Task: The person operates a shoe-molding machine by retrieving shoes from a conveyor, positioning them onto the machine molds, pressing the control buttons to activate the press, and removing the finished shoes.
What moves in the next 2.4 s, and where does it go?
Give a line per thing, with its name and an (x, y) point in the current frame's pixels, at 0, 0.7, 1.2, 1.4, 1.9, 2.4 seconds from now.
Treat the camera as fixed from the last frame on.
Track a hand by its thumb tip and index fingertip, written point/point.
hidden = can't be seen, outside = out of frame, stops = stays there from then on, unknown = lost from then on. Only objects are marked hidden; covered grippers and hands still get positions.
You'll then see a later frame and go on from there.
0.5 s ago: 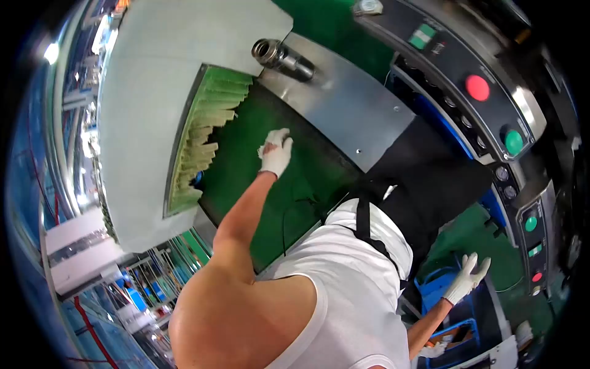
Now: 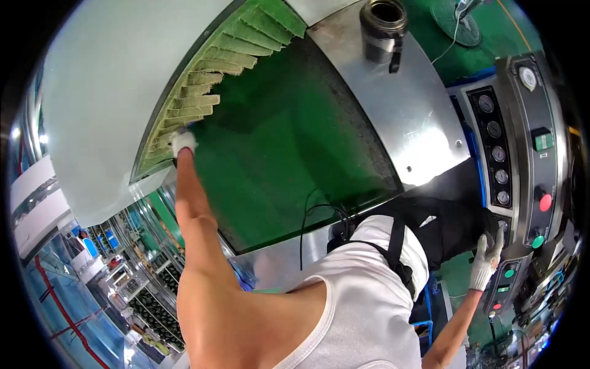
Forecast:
blue and black sneaker: (187, 143) (179, 135) (260, 124) (309, 137) (511, 365) (465, 325)
left hand: (187, 128)/(184, 129) (173, 122)/(168, 125) (252, 130)/(243, 123) (309, 125)/(303, 112) (487, 307)/(504, 308) unknown
right hand: (485, 237)/(504, 226) (458, 329)/(461, 331) (484, 267)/(498, 257) (467, 241)/(491, 216) (479, 290)/(492, 278) (441, 320)/(438, 314)

